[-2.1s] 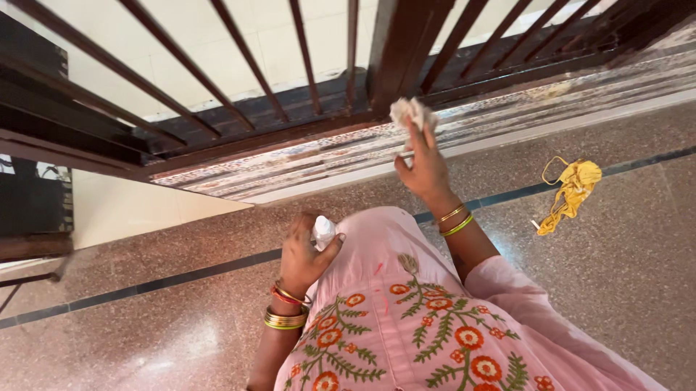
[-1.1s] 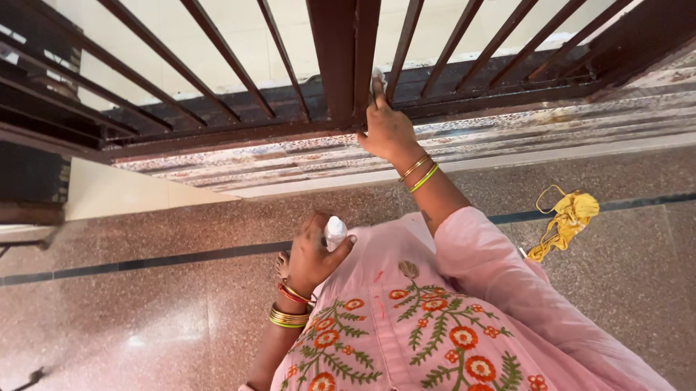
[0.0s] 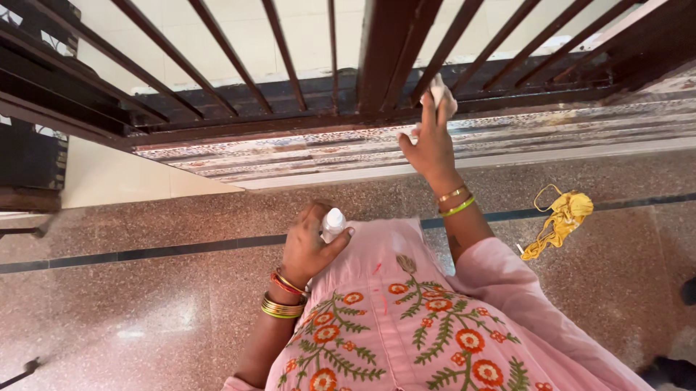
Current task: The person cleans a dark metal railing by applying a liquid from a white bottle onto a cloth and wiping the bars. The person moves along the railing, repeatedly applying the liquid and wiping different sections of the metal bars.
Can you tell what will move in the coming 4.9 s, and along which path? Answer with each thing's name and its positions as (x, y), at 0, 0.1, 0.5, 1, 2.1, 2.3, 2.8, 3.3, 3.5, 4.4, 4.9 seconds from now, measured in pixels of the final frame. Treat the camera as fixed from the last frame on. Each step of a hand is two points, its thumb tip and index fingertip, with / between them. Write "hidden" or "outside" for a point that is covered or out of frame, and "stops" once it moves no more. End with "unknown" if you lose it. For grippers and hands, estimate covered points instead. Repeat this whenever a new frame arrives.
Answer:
crumpled white cloth: (440, 96) (436, 101) (424, 97) (421, 105) (443, 107) (437, 106) (346, 120) (211, 134) (149, 142) (188, 130) (344, 135)
small white spray bottle: (333, 224) (330, 223) (320, 222) (287, 219) (288, 213) (284, 216) (216, 237) (146, 249) (119, 259) (148, 246) (276, 229)
left hand: (349, 231)/(334, 210) (349, 230)/(333, 209) (337, 227)/(322, 209) (305, 223)/(288, 204) (306, 216)/(291, 198) (302, 218)/(286, 201) (237, 234)/(217, 219) (167, 247)/(145, 233) (140, 255)/(120, 242) (171, 245)/(151, 230) (293, 235)/(279, 213)
right hand: (399, 135)/(427, 89) (400, 145)/(425, 100) (415, 111)/(421, 96) (410, 112)/(424, 106) (437, 104)/(458, 104) (430, 105)/(451, 103) (336, 129)/(346, 115) (217, 156)/(207, 133) (166, 163)/(146, 141) (196, 159)/(180, 133) (342, 158)/(342, 134)

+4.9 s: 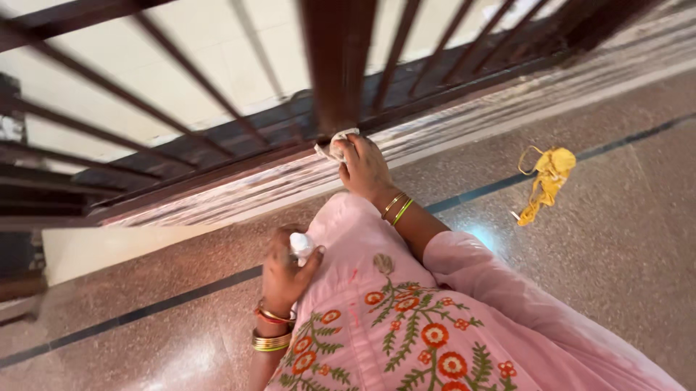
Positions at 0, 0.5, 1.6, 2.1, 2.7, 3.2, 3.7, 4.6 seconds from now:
crumpled white cloth: (339, 142) (525, 73) (472, 96) (355, 120) (440, 89) (506, 72) (522, 56) (500, 48)
small white spray bottle: (301, 247) (379, 199) (364, 235) (313, 235) (337, 213) (358, 202) (410, 196) (387, 179)
left hand: (319, 248)/(301, 231) (396, 202)/(383, 184) (381, 231)/(365, 219) (333, 233)/(317, 220) (354, 218)/(343, 200) (376, 207)/(362, 190) (428, 199)/(413, 184) (405, 183)/(391, 166)
right hand: (343, 164)/(338, 141) (508, 84)/(526, 67) (451, 113)/(475, 87) (344, 151)/(353, 115) (415, 114)/(440, 82) (483, 83)/(513, 62) (513, 73)/(527, 49) (489, 63)/(511, 8)

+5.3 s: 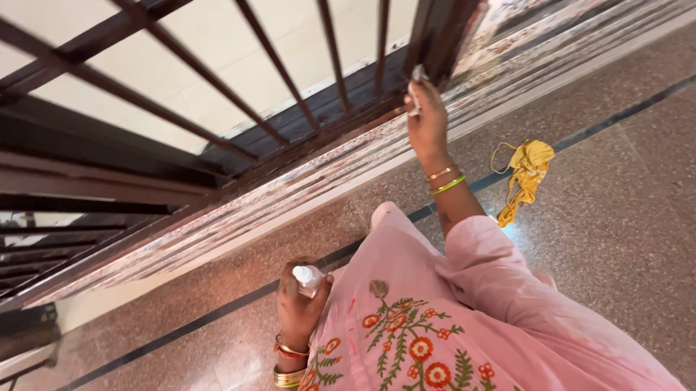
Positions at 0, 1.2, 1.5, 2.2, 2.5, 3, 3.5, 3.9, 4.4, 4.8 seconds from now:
crumpled white cloth: (416, 89) (337, 127) (292, 132) (381, 113) (400, 71) (423, 38) (302, 109) (281, 114) (264, 134) (362, 90)
small white spray bottle: (308, 279) (218, 325) (212, 317) (262, 285) (270, 284) (270, 291) (206, 317) (204, 317) (246, 286) (258, 273)
left hand: (328, 277)/(310, 265) (240, 319)/(222, 307) (234, 315)/(217, 303) (283, 284)/(265, 271) (290, 281)/(271, 267) (288, 289)/(269, 275) (226, 311)/(206, 300) (225, 311)/(204, 299) (263, 286)/(247, 273) (275, 274)/(259, 256)
right hand: (407, 99)/(412, 82) (327, 177)/(338, 139) (290, 194)/(289, 158) (373, 147)/(383, 100) (384, 121)/(395, 97) (402, 108)/(410, 89) (306, 155)/(313, 148) (288, 167)/(285, 148) (296, 186)/(271, 150) (360, 152)/(365, 106)

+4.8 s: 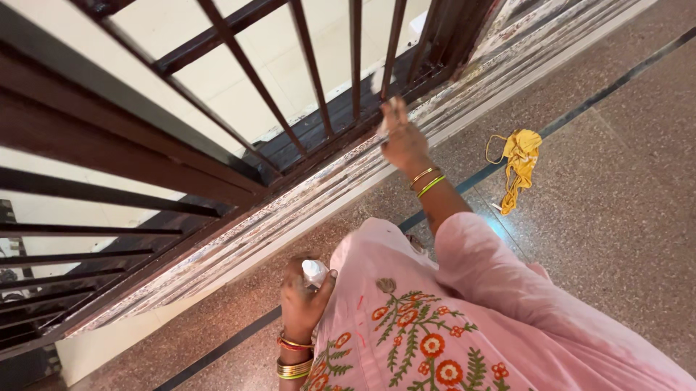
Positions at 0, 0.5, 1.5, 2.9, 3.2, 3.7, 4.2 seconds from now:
crumpled white cloth: (381, 89) (387, 67) (320, 137) (388, 72) (371, 72) (358, 89) (372, 53)
small white spray bottle: (315, 274) (306, 271) (312, 281) (287, 283) (293, 269) (258, 283) (267, 261)
left hand: (331, 272)/(314, 258) (325, 269)/(307, 258) (327, 281)/(310, 269) (306, 279)/(289, 268) (310, 269)/(293, 255) (275, 276)/(259, 268) (285, 257)/(269, 245)
right hand: (385, 148)/(385, 103) (385, 128)/(391, 86) (348, 189)/(326, 152) (400, 100)/(393, 58) (384, 101)/(369, 61) (362, 108)/(357, 84) (379, 61)/(374, 42)

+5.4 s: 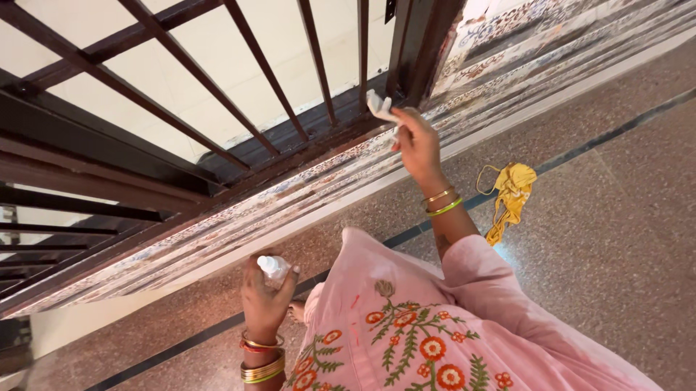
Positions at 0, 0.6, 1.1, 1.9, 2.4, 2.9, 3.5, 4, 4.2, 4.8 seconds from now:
crumpled white cloth: (381, 106) outside (426, 49) (404, 97) (405, 121) (402, 113) (340, 124) (253, 165) (246, 154) (342, 94)
small white spray bottle: (275, 269) (298, 276) (271, 279) (276, 288) (269, 279) (256, 275) (223, 309) (169, 328) (180, 310) (222, 283)
left hand: (294, 269)/(277, 255) (316, 274)/(301, 263) (289, 279)/(275, 266) (296, 285)/(280, 273) (289, 280)/(274, 265) (278, 278)/(264, 263) (244, 308)/(228, 295) (192, 324)/(176, 311) (200, 308)/(183, 295) (239, 282)/(222, 268)
right hand: (400, 122)/(395, 103) outside unknown

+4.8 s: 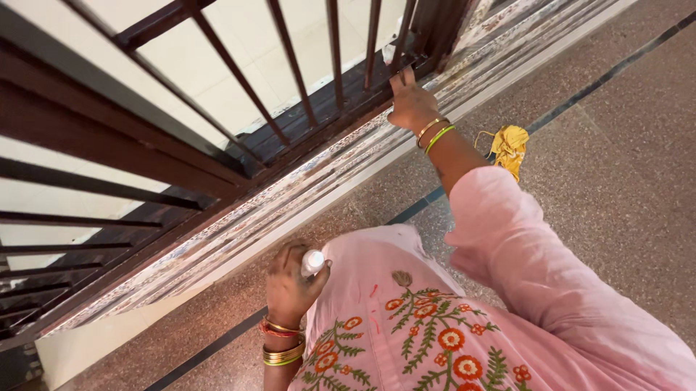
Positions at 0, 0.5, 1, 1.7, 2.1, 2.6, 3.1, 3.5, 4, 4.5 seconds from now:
crumpled white cloth: (391, 54) (386, 50) (343, 82) (295, 125) (322, 162) (279, 149) (289, 146) (286, 150) (384, 123) (325, 158)
small white spray bottle: (312, 264) (315, 266) (295, 285) (271, 311) (278, 308) (272, 316) (267, 320) (274, 326) (276, 349) (287, 342)
left hand: (328, 261)/(308, 250) (331, 264)/(312, 253) (312, 281)/(295, 270) (291, 309)/(272, 299) (297, 305)/(277, 294) (289, 312)/(270, 298) (285, 316)/(264, 304) (291, 320)/(270, 311) (296, 339)/(270, 332) (307, 335)/(283, 325)
right hand: (395, 118)/(392, 71) (389, 102)/(383, 57) (344, 134)/(339, 87) (317, 156)/(305, 135) (339, 190)/(322, 170) (294, 187)/(278, 163) (303, 199)/(285, 149) (295, 188)/(285, 154) (387, 127)/(391, 114) (331, 184)/(323, 154)

